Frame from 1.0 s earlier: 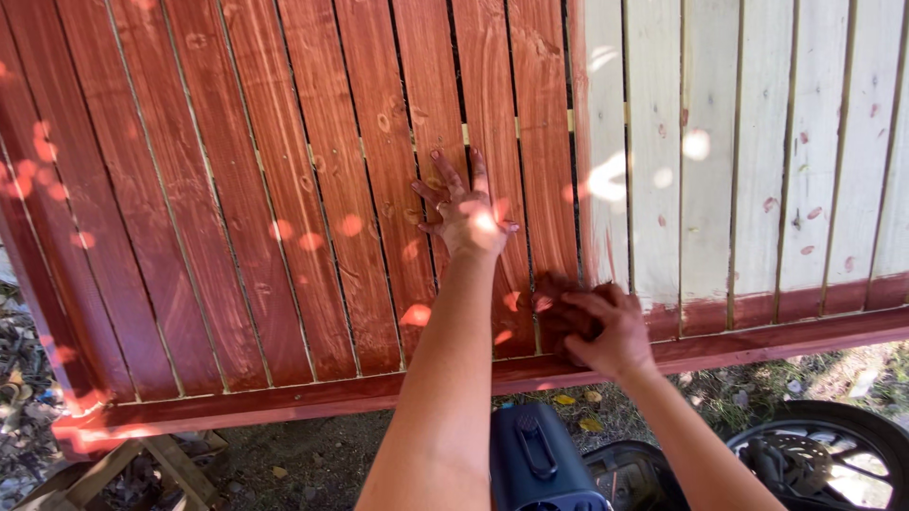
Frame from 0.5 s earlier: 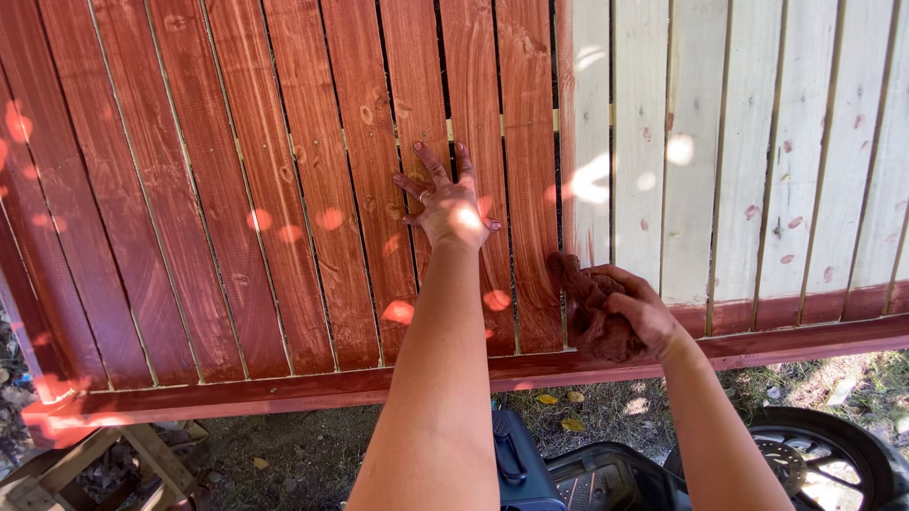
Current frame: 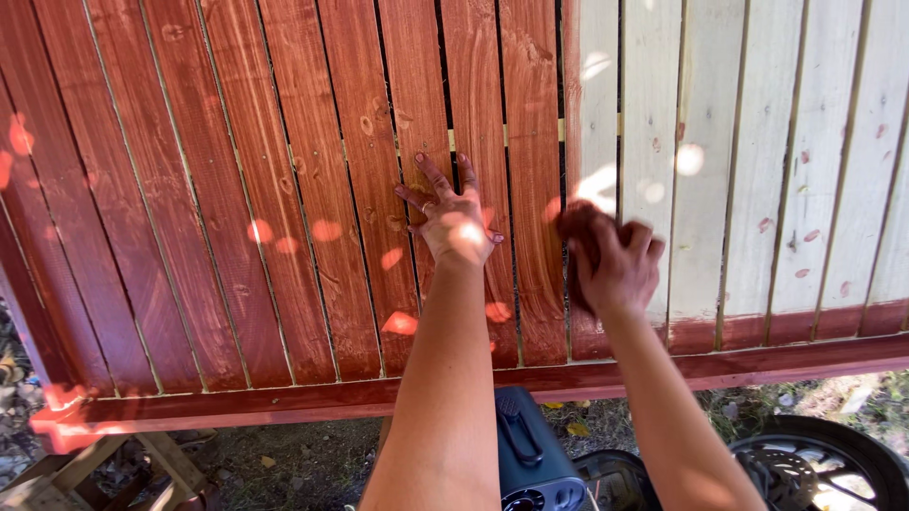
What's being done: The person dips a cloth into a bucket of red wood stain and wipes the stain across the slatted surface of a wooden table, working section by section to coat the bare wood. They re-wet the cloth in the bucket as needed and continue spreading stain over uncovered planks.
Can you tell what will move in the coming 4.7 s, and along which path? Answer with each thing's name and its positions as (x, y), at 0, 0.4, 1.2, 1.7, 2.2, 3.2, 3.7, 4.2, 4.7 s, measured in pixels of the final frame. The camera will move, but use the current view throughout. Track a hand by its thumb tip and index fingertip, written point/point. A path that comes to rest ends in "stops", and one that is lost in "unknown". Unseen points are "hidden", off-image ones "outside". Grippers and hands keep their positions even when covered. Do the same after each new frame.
red-stained cloth: (587, 251) (590, 102) (604, 253) (611, 314) (621, 252) (610, 50) outside outside (562, 11)
left hand: (492, 229)/(460, 151) (498, 238)/(456, 150) (499, 244)/(458, 150) (498, 241)/(455, 154) (602, 211)/(623, 101) (525, 98)/outside (495, 103)/outside (488, 97)/outside (483, 91)/outside
right hand: (575, 245)/(597, 222) (581, 114)/(598, 86) (599, 234)/(605, 208) (594, 360)/(606, 302) (598, 251)/(651, 231) (591, 42)/outside outside outside (546, 73)/outside

